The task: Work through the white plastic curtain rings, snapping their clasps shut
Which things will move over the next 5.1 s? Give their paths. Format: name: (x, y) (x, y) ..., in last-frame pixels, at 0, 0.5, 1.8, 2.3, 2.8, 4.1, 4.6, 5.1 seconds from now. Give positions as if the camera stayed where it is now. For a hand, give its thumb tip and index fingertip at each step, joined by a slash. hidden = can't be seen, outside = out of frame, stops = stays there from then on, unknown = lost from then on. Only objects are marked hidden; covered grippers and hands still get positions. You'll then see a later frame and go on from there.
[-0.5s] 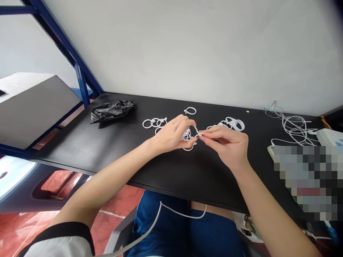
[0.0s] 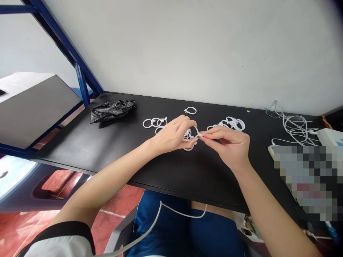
white plastic curtain ring: (191, 133) (190, 133) (184, 128) hidden hidden hidden hidden hidden
white plastic curtain ring: hidden hidden hidden (214, 135) (213, 133) (213, 133) (213, 133) (213, 127)
left hand: (200, 140)/(198, 129) (200, 139)/(197, 129) (189, 128)/(184, 124) (184, 130)/(180, 128) (183, 130)/(180, 128) (186, 129)/(185, 123) (191, 130)/(186, 122) (193, 132)/(186, 124)
right hand: (201, 138)/(202, 140) (201, 138)/(202, 139) (205, 141)/(202, 131) (214, 140)/(213, 134) (212, 140)/(211, 137) (209, 138)/(209, 136) (209, 136)/(207, 135) (212, 130)/(208, 129)

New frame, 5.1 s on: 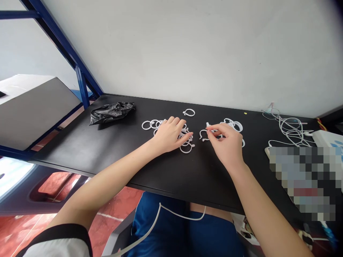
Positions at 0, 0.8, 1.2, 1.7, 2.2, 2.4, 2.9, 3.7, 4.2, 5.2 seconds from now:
white plastic curtain ring: (211, 129) (197, 135) (196, 135) (196, 135) (196, 134) (196, 134) (196, 135) (193, 134) (189, 137) (189, 136)
left hand: (191, 134)/(184, 126) (199, 143)/(198, 127) (199, 145)/(199, 129) (201, 145)/(198, 130) (200, 144)/(199, 130) (199, 143)/(200, 130) (200, 145)/(200, 131) (199, 145)/(197, 127) (198, 149)/(195, 130) (199, 147)/(196, 131)
right hand: (210, 131)/(206, 131) (196, 145)/(198, 144) (196, 146)/(199, 143) (197, 142)/(203, 137) (197, 140)/(201, 136) (198, 141)/(200, 135) (197, 141)/(198, 137) (201, 135)/(202, 133) (198, 141)/(197, 137) (198, 140)/(200, 136)

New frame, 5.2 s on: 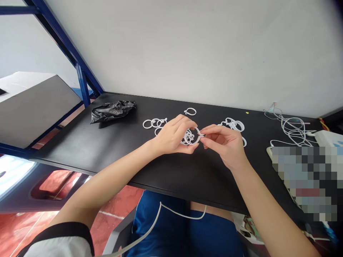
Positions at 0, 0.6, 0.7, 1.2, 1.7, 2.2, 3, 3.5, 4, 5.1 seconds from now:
left hand: (202, 146)/(198, 130) (203, 146)/(199, 131) (203, 145)/(199, 132) (202, 145)/(198, 131) (201, 145)/(198, 128) (198, 144)/(196, 131) (200, 144)/(194, 136) (200, 140)/(195, 138) (198, 142)/(193, 140) (199, 144)/(192, 143)

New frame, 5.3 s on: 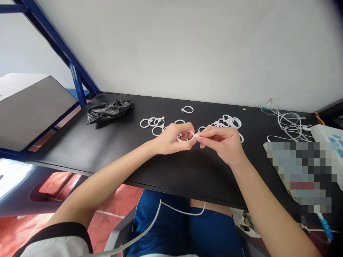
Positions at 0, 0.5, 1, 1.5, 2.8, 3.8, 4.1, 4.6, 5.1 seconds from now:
white plastic curtain ring: hidden hidden hidden hidden hidden (206, 137) (205, 135) (207, 126) (204, 131)
left hand: (196, 140)/(189, 140) (196, 140)/(190, 138) (197, 140)/(190, 135) (197, 137)/(189, 135) (194, 140)/(187, 130) (190, 138)/(185, 130) (191, 139)/(186, 129) (191, 140)/(186, 129) (194, 141)/(188, 127)
right hand: (196, 139)/(198, 138) (197, 138)/(197, 137) (198, 135)/(197, 133) (198, 134)/(196, 132) (211, 137)/(199, 130) (203, 140)/(194, 135) (200, 137)/(196, 132) (209, 121)/(214, 118) (204, 124)/(210, 121)

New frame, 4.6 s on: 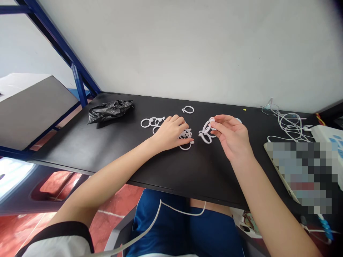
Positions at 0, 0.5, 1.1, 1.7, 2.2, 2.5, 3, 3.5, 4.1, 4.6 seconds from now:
white plastic curtain ring: (207, 126) (204, 131) (194, 136) (197, 137) (193, 132) (191, 133) (191, 137) (195, 132) (196, 134) (195, 135)
left hand: (192, 140)/(186, 129) (195, 141)/(188, 127) (199, 143)/(195, 133) (202, 147)/(203, 127) (202, 141)/(201, 124) (201, 147)/(201, 119) (200, 149)/(199, 128) (204, 156)/(201, 118) (205, 153)/(202, 124) (205, 152)/(203, 124)
right hand: (210, 121)/(215, 119) (205, 124)/(211, 122) (196, 135)/(202, 130) (201, 133)/(206, 130) (205, 135)/(207, 129) (205, 137)/(206, 132) (203, 141)/(205, 136) (207, 137)/(210, 133) (207, 140)/(211, 138) (208, 140)/(212, 140)

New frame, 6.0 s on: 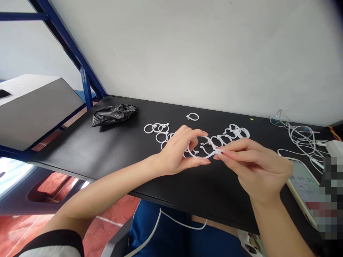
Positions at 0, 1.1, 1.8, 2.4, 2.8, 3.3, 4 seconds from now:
white plastic curtain ring: (202, 147) (201, 147) (187, 138) hidden hidden hidden hidden
white plastic curtain ring: (193, 116) (193, 116) (194, 117) (200, 128) (209, 155) (206, 165) (204, 168)
left hand: (213, 168)/(210, 138) (213, 164)/(207, 138) (190, 134)/(183, 131) (204, 145)/(200, 120) (214, 173)/(214, 148) (216, 187)/(216, 159) (211, 186)/(204, 167)
right hand: (217, 155)/(222, 158) (216, 152)/(219, 155) (196, 122)/(195, 118) (200, 135)/(203, 137) (203, 158)/(220, 165) (207, 158)/(222, 173) (200, 162)/(215, 174)

